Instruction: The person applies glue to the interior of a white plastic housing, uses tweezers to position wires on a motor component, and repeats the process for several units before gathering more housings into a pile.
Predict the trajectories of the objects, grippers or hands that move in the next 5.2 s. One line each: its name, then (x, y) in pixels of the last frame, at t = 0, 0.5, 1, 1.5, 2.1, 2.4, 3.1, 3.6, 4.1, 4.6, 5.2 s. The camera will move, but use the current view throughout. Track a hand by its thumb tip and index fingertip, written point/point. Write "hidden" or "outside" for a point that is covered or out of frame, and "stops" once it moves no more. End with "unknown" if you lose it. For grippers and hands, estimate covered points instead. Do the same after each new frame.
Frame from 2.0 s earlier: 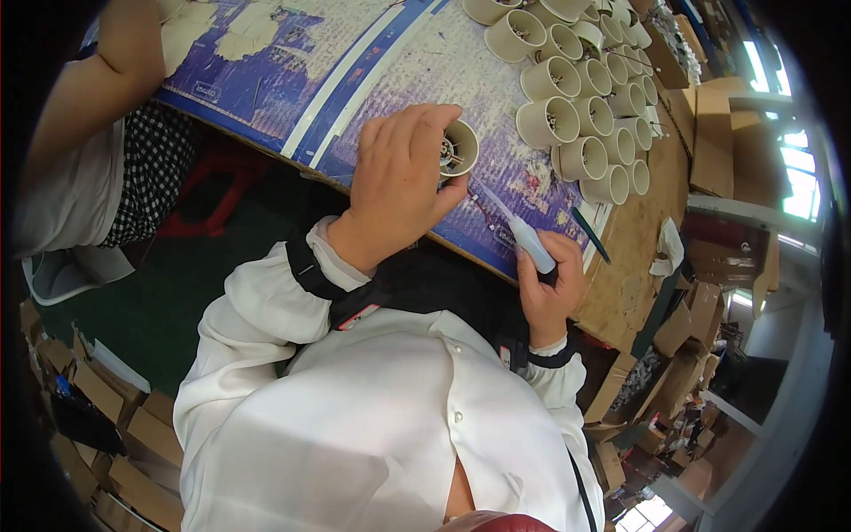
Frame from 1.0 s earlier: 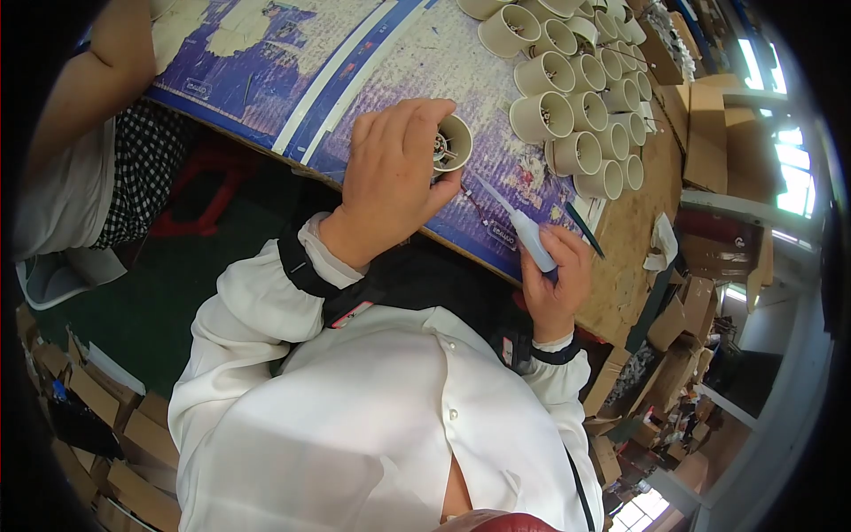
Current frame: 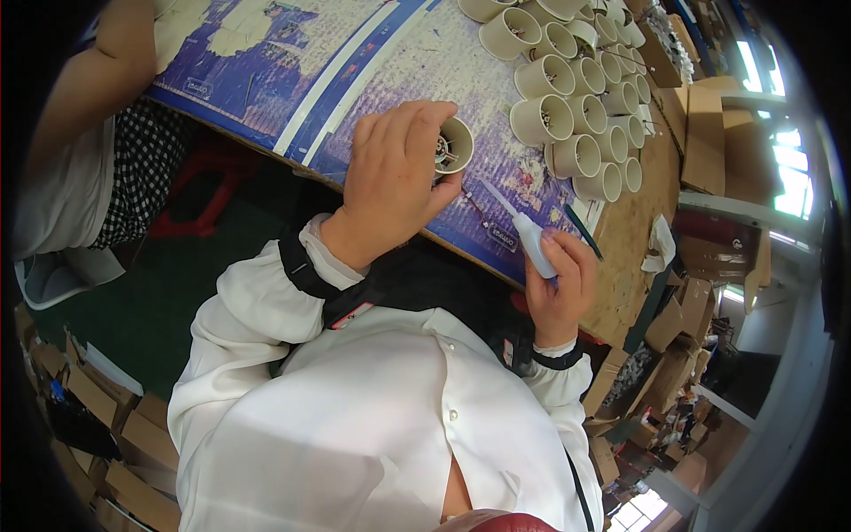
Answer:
white plastic motor housing with wires: hidden hidden (445, 147) (435, 137) (292, 13) (299, 21) stops
white plastic motor housing with wires: (541, 120) (541, 120) (541, 120) (541, 120) (541, 120) (541, 120) (463, 142) (445, 156) (445, 160) (444, 162) (458, 165)
glue bottle with long nozzle: (535, 245) (534, 245) (534, 245) (595, 222) (592, 224) (576, 223) (587, 248) stops

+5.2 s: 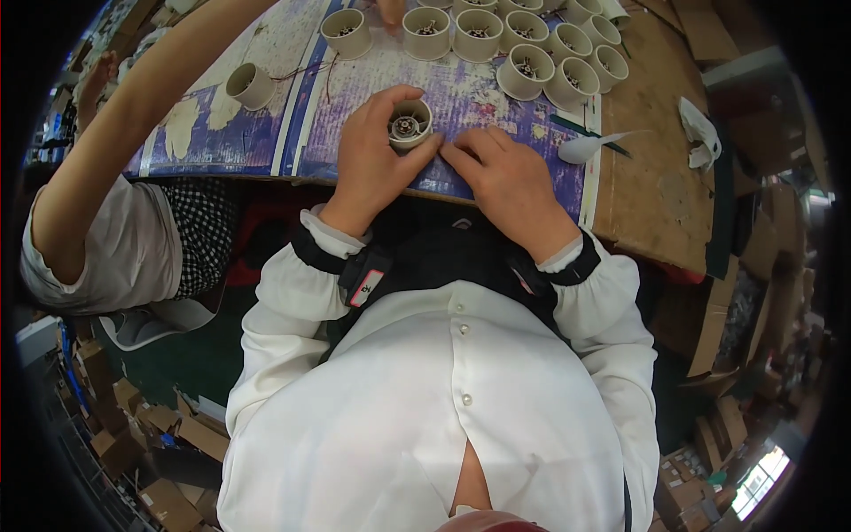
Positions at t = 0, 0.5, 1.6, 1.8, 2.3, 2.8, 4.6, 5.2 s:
white plastic motor housing with wires: (408, 126) (426, 129) (410, 128) (421, 128) (421, 125) hidden (419, 126) (420, 127)
dark green tweezers: (590, 134) (590, 134) (616, 198) (510, 130) (485, 102) (482, 100) (479, 103) (475, 109)
right hand: (471, 172)/(452, 153) (582, 203)/(579, 194) (596, 184)/(598, 177) (502, 137)/(495, 128) (461, 112)/(466, 100) (456, 112)/(461, 100) (453, 114)/(458, 104) (444, 120)/(450, 110)

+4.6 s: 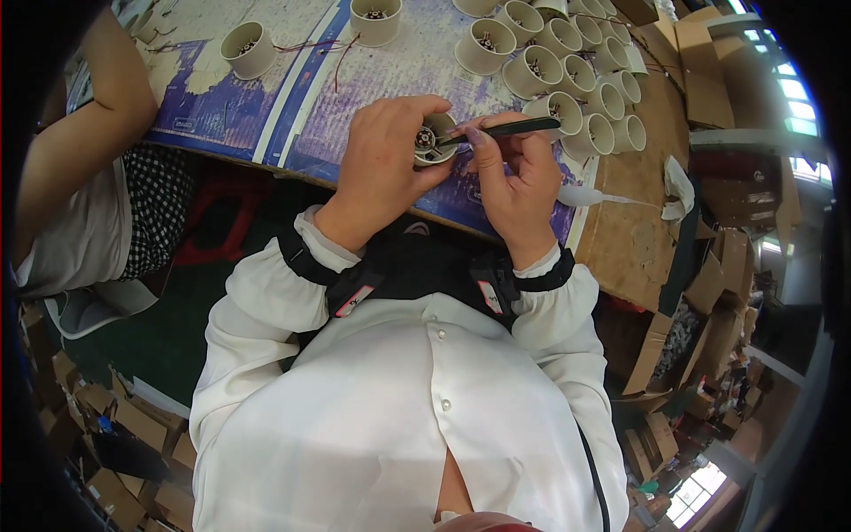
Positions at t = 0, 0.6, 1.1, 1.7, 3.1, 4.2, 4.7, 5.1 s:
white plastic motor housing with wires: (432, 138) (433, 139) (434, 138) hidden (431, 138) (430, 138) (423, 136) (410, 120)
dark green tweezers: (503, 130) (498, 136) (504, 145) (501, 146) (500, 147) (492, 145) (560, 186) (626, 213)
right hand: (474, 135)/(481, 126) (463, 139)/(472, 130) (474, 145)/(485, 136) (470, 146)/(482, 135) (470, 146)/(483, 134) (462, 145)/(470, 135) (514, 169)/(522, 162) (625, 226)/(634, 215)

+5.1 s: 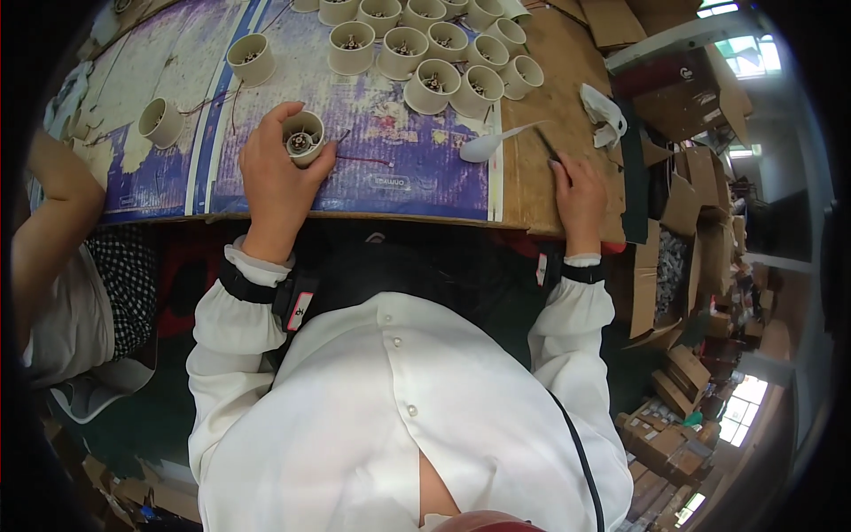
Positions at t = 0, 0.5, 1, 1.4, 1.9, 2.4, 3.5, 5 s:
white plastic motor housing with wires: (303, 138) (296, 136) (299, 136) (303, 141) (302, 144) (308, 148) (318, 147) (324, 147)
glue bottle with long nozzle: (481, 148) (466, 143) (459, 153) (455, 153) (441, 164) (434, 164) (437, 157) (437, 158)
left hand: (329, 144)/(300, 106) (323, 142)/(291, 106) (326, 141)/(290, 108) (331, 148)/(293, 110) (323, 159)/(288, 112) (329, 161)/(291, 113) (342, 165)/(305, 114) (344, 164)/(311, 114)
right hand: (557, 167)/(563, 154) (462, 151)/(471, 128) (468, 150)/(451, 127) (450, 168)/(446, 136) (445, 173)/(437, 147) (440, 174)/(431, 148) (441, 166)/(439, 151) (441, 162)/(456, 139)

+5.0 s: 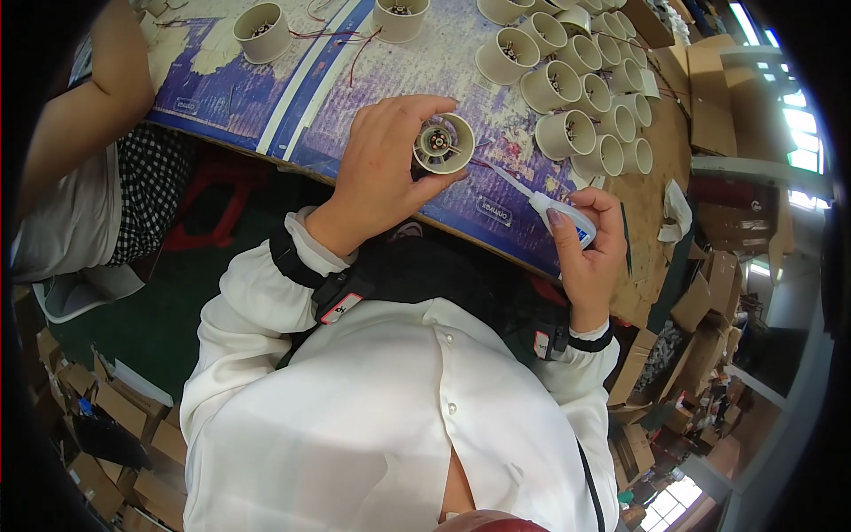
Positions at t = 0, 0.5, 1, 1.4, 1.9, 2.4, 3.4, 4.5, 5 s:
white plastic motor housing with wires: (443, 144) (442, 143) (440, 141) (438, 140) (321, 85) (256, 81) stops
white plastic motor housing with wires: (400, 16) (400, 16) (400, 16) (400, 16) (400, 16) (400, 16) (466, 146) (434, 125) (439, 134)
glue bottle with long nozzle: (562, 218) (563, 218) (560, 219) (553, 214) (589, 213) (577, 212) (573, 211) (555, 213) (554, 213)
right hand: (551, 214)/(571, 198) (551, 214)/(573, 196) (547, 213)/(573, 194) (542, 210)/(563, 189) (603, 205)/(583, 190) (596, 202)/(572, 186) (591, 204)/(569, 188) (557, 203)/(547, 190) (556, 201)/(546, 190)

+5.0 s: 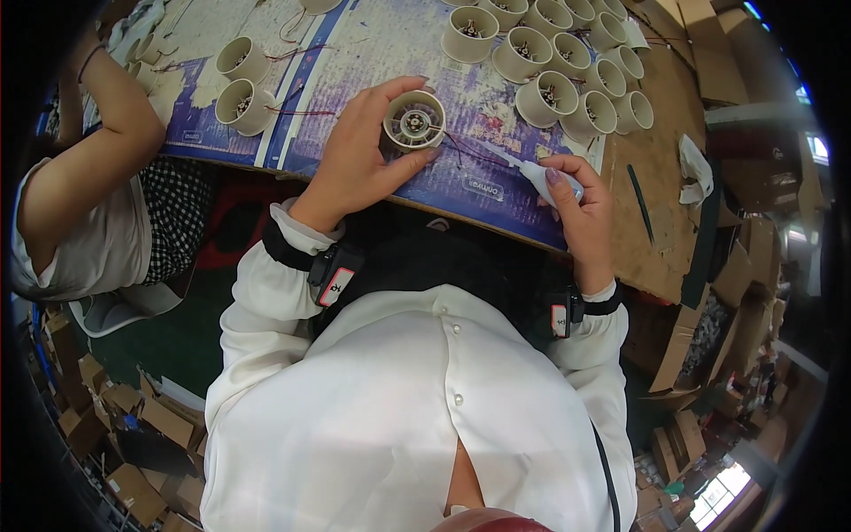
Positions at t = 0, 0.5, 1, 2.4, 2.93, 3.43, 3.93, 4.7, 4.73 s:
white plastic motor housing with wires: (414, 122) (425, 133) (423, 133) (426, 132) (428, 132) (428, 134) (419, 122) (425, 131) (426, 131)
glue bottle with long nozzle: (551, 184) (557, 183) (565, 180) (562, 181) (553, 175) (565, 178) (581, 182) (566, 178) (566, 178)
left hand: (430, 152)/(421, 86) (434, 155)/(438, 96) (431, 157)/(434, 95) (437, 159)/(434, 96) (440, 164)/(435, 98) (441, 163)/(433, 99) (435, 159)/(424, 87) (438, 163)/(432, 95) (438, 163)/(431, 95)
right hand: (549, 171)/(541, 161) (552, 172)/(545, 162) (561, 176)/(552, 162) (554, 184)/(550, 160) (552, 172)/(539, 158) (562, 170)/(550, 161) (577, 175)/(566, 166) (562, 168)/(550, 162) (562, 168)/(550, 162)

